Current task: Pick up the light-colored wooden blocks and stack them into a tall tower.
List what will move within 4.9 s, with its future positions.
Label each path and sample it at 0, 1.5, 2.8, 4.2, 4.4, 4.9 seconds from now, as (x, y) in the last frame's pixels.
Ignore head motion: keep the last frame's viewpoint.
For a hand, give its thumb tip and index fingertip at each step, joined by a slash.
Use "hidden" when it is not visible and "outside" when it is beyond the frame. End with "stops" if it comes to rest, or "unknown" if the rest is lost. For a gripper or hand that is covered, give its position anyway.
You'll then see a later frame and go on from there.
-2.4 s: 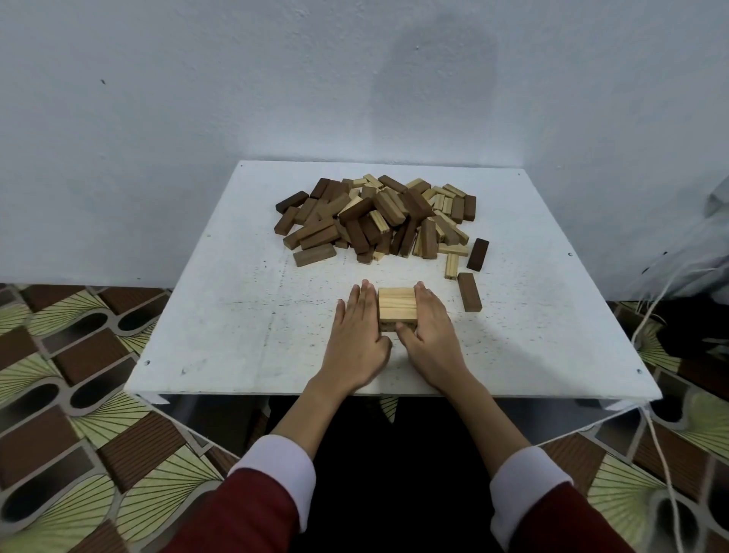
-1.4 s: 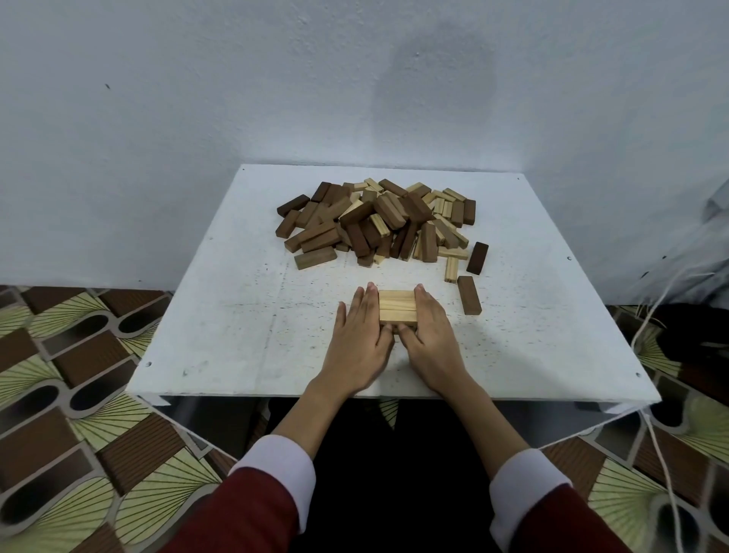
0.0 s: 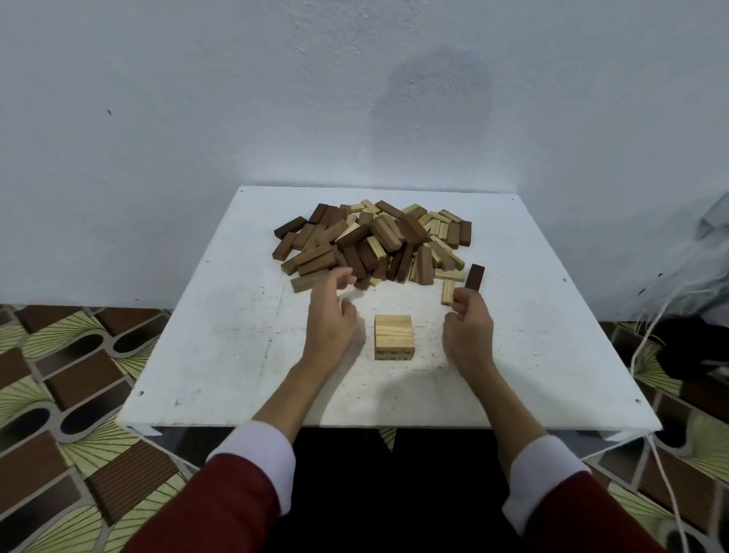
brown wooden block: (465, 310) hidden (472, 288) stops
left hand: (342, 300)/(352, 269) (386, 258)/(388, 222) (317, 337)/(308, 313) (309, 347)/(306, 295) (313, 351)/(307, 295) (311, 356)/(306, 296)
right hand: (455, 314)/(453, 291) (437, 278)/(449, 267) (327, 328)/(327, 327) (317, 351)/(327, 304) (321, 353)/(325, 302) (322, 354)/(323, 305)

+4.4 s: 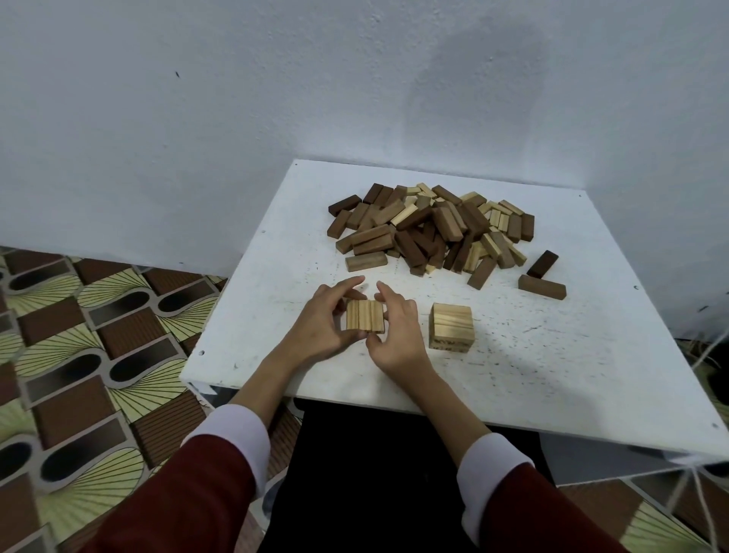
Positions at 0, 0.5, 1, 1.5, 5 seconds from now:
row of light wooden blocks: (364, 316) (364, 319) (363, 317) (426, 301) hidden
left hand: (365, 333)/(364, 276) (363, 337)/(365, 276) (363, 338)/(362, 275) (426, 325)/(422, 250) unknown
right hand: (373, 336)/(381, 285) (374, 337)/(378, 288) (373, 336)/(373, 286) (432, 322)/(438, 262) unknown

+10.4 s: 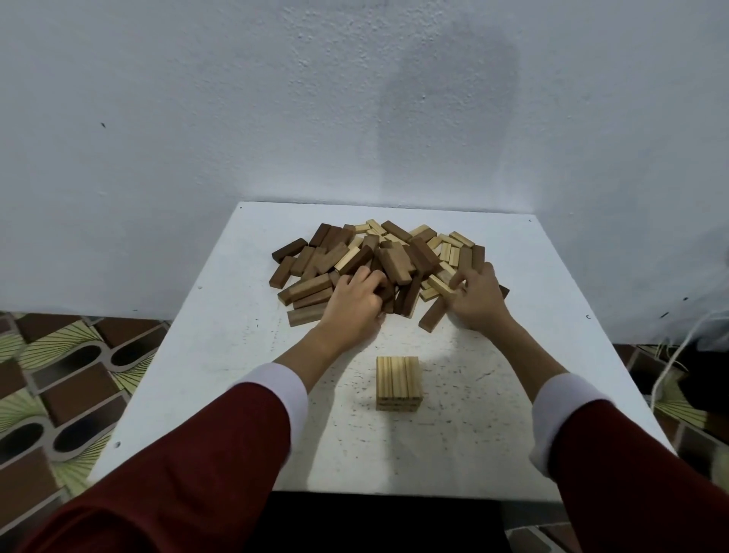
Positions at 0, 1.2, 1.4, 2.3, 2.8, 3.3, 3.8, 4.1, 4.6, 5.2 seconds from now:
row of light wooden blocks: hidden (358, 287) (328, 309) (293, 363) (301, 364) (309, 369) stops
left hand: (380, 309)/(373, 308) (342, 273)/(347, 285) (308, 293)/(316, 295) (295, 361)/(287, 346) (301, 376)/(293, 341) (299, 394)/(314, 333) (311, 388)/(303, 328) stops
right hand: (446, 293)/(452, 285) (427, 275)/(427, 271) (358, 300)/(357, 264) (322, 378)/(307, 337) (310, 370)/(315, 341) (345, 382)/(332, 341) (347, 373)/(339, 345) stops

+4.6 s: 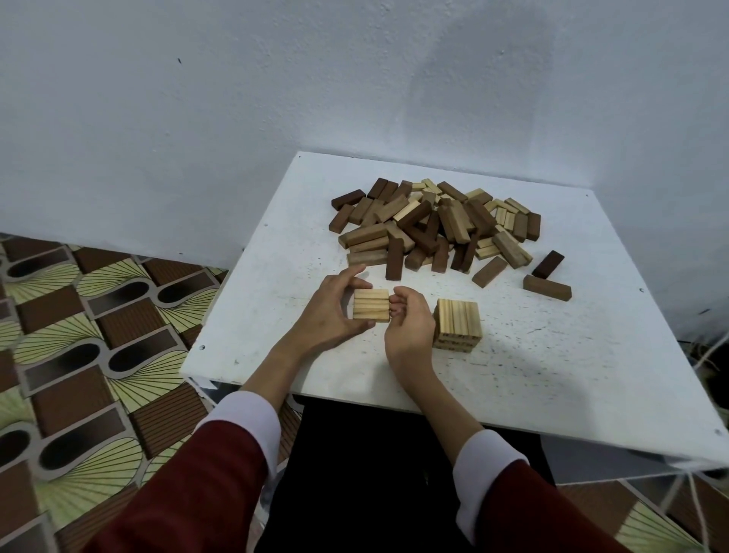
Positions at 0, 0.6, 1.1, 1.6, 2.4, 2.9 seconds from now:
row of light wooden blocks: (371, 304) (371, 305) (371, 304) (366, 293) (461, 302) (462, 313)
left hand: (373, 322)/(365, 265) (374, 323)/(366, 266) (373, 325)/(364, 266) (375, 310)/(359, 262) (463, 322)/(457, 255) (463, 334)/(459, 267)
right hand: (404, 312)/(399, 288) (403, 315)/(397, 290) (403, 313)/(398, 288) (383, 316)/(377, 282) (465, 325)/(466, 271) (464, 332)/(469, 277)

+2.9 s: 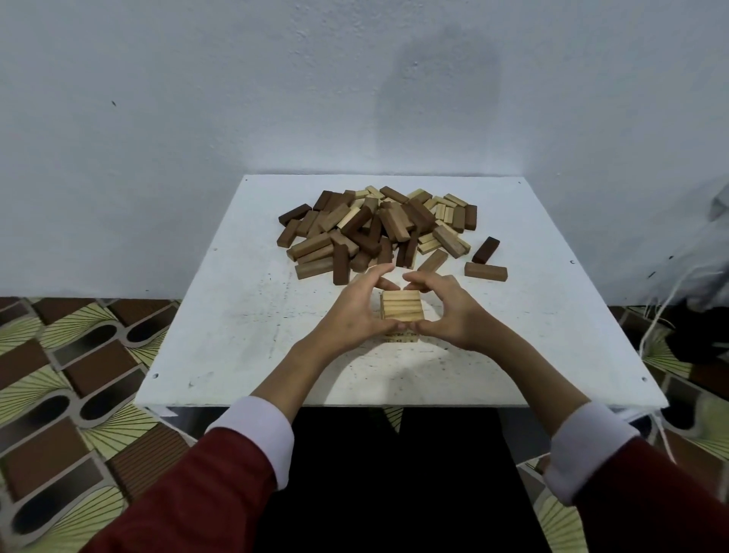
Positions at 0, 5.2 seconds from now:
left hand: (405, 324)/(394, 263) (364, 285)/(368, 280)
right hand: (406, 322)/(404, 270) (452, 286)/(427, 277)

